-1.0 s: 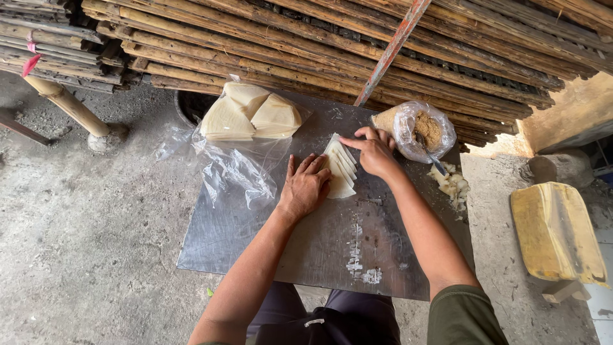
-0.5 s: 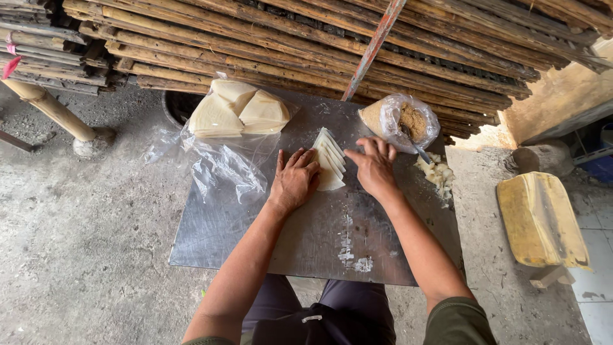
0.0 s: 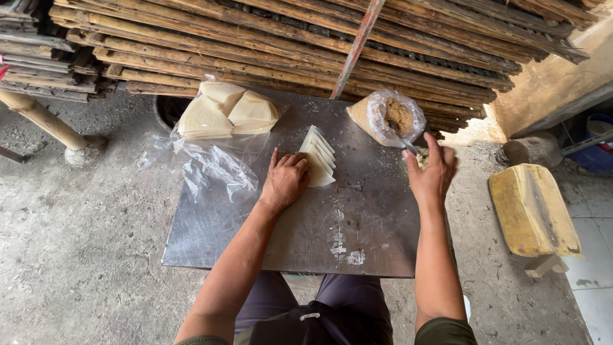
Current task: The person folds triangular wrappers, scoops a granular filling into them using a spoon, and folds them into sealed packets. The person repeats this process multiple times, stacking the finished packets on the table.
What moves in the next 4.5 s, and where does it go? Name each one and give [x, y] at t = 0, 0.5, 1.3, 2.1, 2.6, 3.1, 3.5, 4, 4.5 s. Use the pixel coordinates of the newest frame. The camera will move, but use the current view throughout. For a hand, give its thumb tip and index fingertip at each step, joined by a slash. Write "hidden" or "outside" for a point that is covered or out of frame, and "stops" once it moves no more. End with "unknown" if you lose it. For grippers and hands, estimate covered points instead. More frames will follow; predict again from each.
metal spoon: [407, 144] [419, 133] [429, 137] [428, 136] [433, 144] [364, 194] [349, 209] [352, 206] [417, 170]
single triangular pastry wrapper: [317, 170] [317, 170] [317, 170] [314, 179] [319, 206] stops
left hand: [308, 173]/[309, 163] [312, 179]/[301, 166] [306, 176]/[299, 168] [303, 184]/[297, 173] [305, 210]/[303, 203] stops
right hand: [407, 155]/[426, 135] [421, 141]/[420, 131] [439, 138]/[435, 135] [439, 140]/[435, 136] [451, 145]/[447, 144] [385, 194]/[379, 193] [365, 214]/[357, 211] [369, 212]/[361, 208] [439, 177]/[434, 176]

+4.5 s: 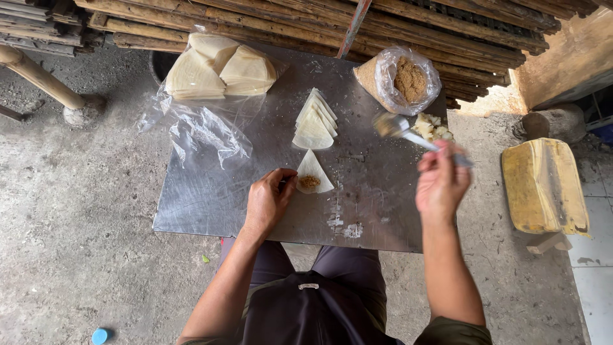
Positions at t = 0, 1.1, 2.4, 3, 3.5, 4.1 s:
metal spoon: [420, 141] [426, 102] stops
left hand: [294, 179]/[292, 172] [297, 182]/[298, 175] [306, 196]/[308, 185] [306, 194]/[307, 182] [302, 189]/[307, 177] [301, 179]/[303, 174]
right hand: [443, 150]/[437, 148] [344, 193]/[341, 184] [319, 196]/[316, 185] [317, 186]/[315, 179] [316, 183]/[314, 179] [320, 180]/[314, 174]

